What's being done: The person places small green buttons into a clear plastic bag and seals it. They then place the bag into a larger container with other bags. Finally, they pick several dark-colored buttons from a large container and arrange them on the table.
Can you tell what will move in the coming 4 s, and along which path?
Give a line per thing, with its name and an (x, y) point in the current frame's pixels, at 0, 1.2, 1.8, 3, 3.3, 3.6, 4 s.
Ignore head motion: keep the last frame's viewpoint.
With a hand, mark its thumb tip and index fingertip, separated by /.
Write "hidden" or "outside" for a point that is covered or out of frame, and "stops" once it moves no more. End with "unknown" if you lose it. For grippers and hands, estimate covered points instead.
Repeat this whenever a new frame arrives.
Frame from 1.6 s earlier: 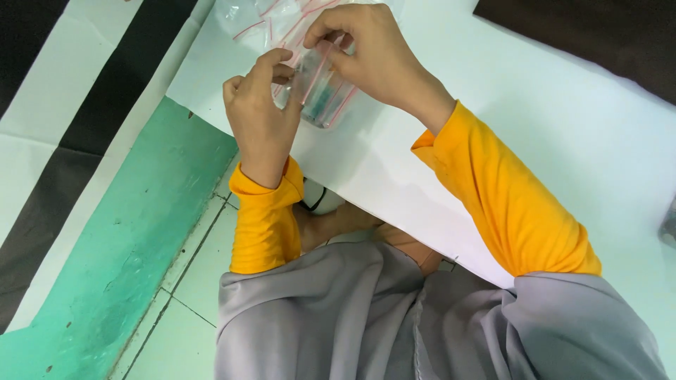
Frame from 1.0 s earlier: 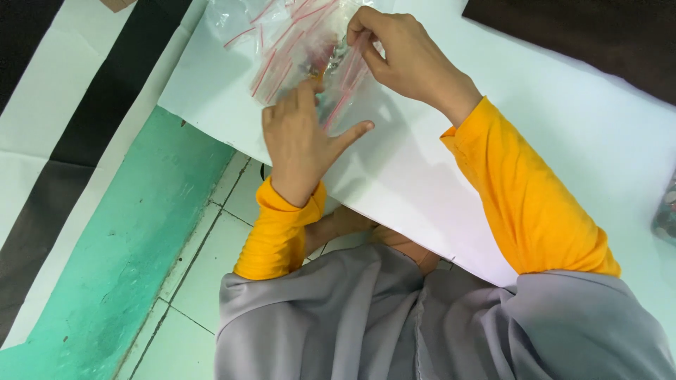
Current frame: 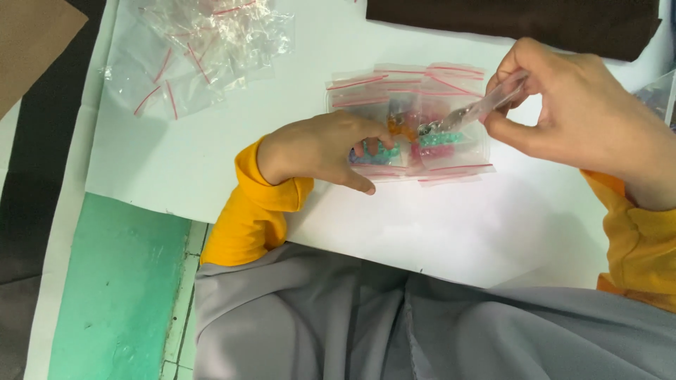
zip bag of metallic buttons: (477, 108) (460, 105) (400, 139) (411, 116) (410, 113) (414, 110) (408, 102)
left hand: (371, 193)/(390, 149) (395, 148)/(373, 164) (385, 203)/(350, 177) (392, 132)/(425, 130) (391, 139)/(379, 157) (389, 140)/(389, 157) (422, 141)/(381, 158)
right hand: (494, 124)/(504, 93) (457, 111)/(473, 104) (430, 130)/(412, 132) (416, 123)/(411, 116) (428, 97)/(429, 105) (446, 111)/(419, 94) (413, 156)/(416, 146)

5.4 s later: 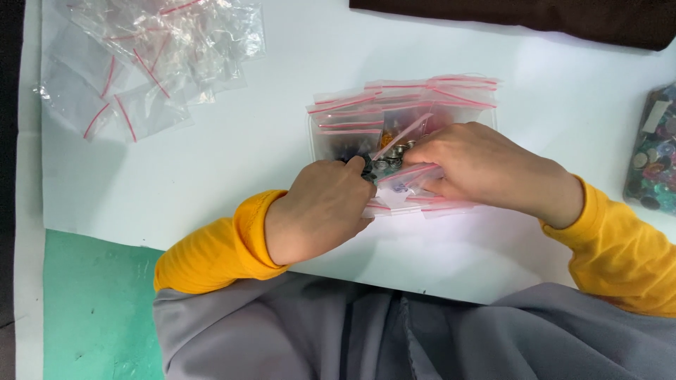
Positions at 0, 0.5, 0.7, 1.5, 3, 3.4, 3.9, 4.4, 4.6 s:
zip bag of metallic buttons: (395, 150) (395, 150) (395, 150) (385, 157) (404, 165) (406, 184) (390, 184) (390, 177) (396, 177)
zip bag of blue buttons: (407, 180) (393, 172) (392, 176) (400, 185) hidden hidden hidden hidden hidden
left hand: (365, 211)/(355, 210) (372, 216)/(362, 207) (370, 218)/(359, 205) (365, 227)/(359, 206) (374, 188)/(375, 211) (353, 204)/(369, 222) (381, 239)/(368, 181) (370, 240)/(350, 215) (376, 247)/(345, 234)
right hand: (438, 179)/(448, 177) (391, 176)/(432, 172) (400, 187)/(390, 166) (421, 196)/(411, 185) (417, 174)/(396, 140) (421, 177)/(436, 174) (429, 193)/(389, 187) (395, 199)/(385, 181) (405, 234)/(418, 231)

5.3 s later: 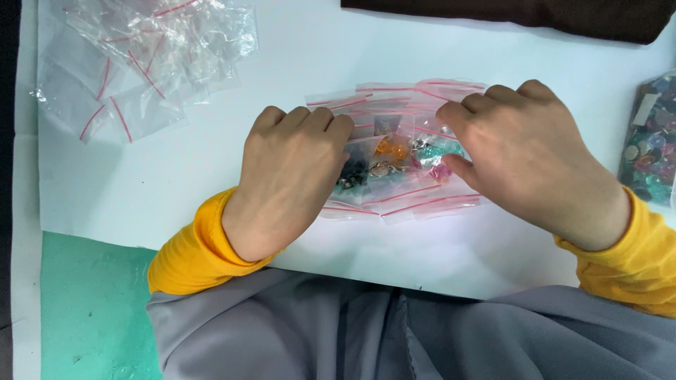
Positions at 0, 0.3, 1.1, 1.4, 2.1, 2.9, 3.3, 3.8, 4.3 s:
zip bag of green buttons: (440, 151) (440, 151) (440, 151) (440, 151) (461, 142) (383, 165) (379, 160) hidden hidden
left hand: (319, 152)/(327, 154) (290, 154)/(315, 164) (391, 145)/(374, 139) (376, 144)/(373, 137) (402, 246)/(373, 221) (339, 208)/(358, 230) (334, 212)/(356, 227) (342, 202)/(361, 219) (340, 210)/(355, 236)
right hand: (450, 156)/(461, 129) (459, 158)/(483, 149) (486, 83)/(503, 106) (464, 164)/(495, 153) (506, 130)/(496, 128) (392, 166)/(425, 180) (369, 176)/(396, 181) (371, 177)/(411, 194) (357, 195)/(405, 198)

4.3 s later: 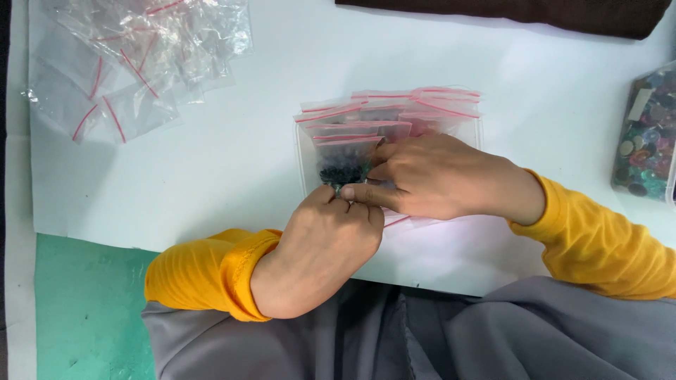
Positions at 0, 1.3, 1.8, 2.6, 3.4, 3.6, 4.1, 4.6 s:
left hand: (334, 209)/(350, 235) (346, 163)/(337, 140) (305, 138)/(331, 149) (350, 134)/(337, 143) (369, 178)/(355, 115) (358, 160)/(359, 120) (373, 155)/(372, 111) (356, 178)/(378, 168)
right hand: (351, 194)/(399, 197) (414, 146)/(405, 112) (435, 125)/(423, 117) (421, 133)/(422, 135) (421, 151)/(423, 133) (394, 227)/(385, 168) (404, 204)/(379, 170) (363, 238)/(357, 171)

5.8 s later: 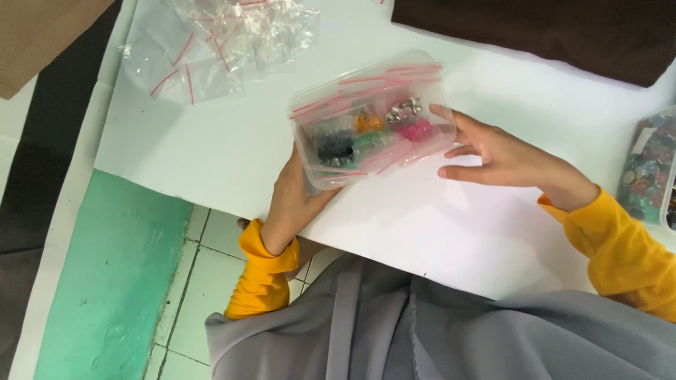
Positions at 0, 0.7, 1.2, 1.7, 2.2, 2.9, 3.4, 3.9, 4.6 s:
clear plastic container of bagged buttons: (374, 125) (286, 105) stops
left hand: (345, 178)/(316, 126) (305, 163)/(235, 151) (390, 189)/(372, 168) (498, 149)/(498, 116) outside (631, 154)/(672, 144) outside outside (650, 141)/(664, 155)
right hand: (443, 173)/(429, 106) (350, 124)/(344, 66) (390, 153)/(384, 117) (518, 179)/(523, 149) outside (661, 177)/outside outside outside outside

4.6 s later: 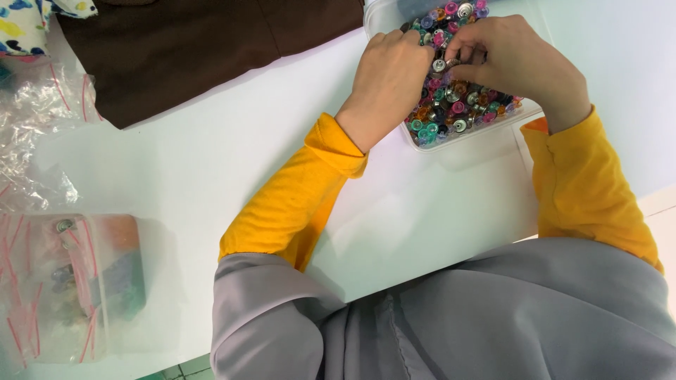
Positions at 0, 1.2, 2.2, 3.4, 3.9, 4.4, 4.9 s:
dark round button: hidden (446, 60) (284, 150) (300, 125) (300, 122) (292, 124) hidden
left hand: (402, 67)/(420, 71) (423, 58)/(439, 37) (267, 139)/(264, 130) (279, 143)/(276, 141) (273, 140)/(274, 136) (276, 141)/(269, 127) (347, 111)/(346, 93)
right hand: (451, 75)/(452, 65) (448, 66)/(456, 70) (292, 151)/(279, 143) (303, 129)/(300, 117) (304, 126)/(302, 118) (296, 132)/(290, 117) (406, 64)/(397, 45)

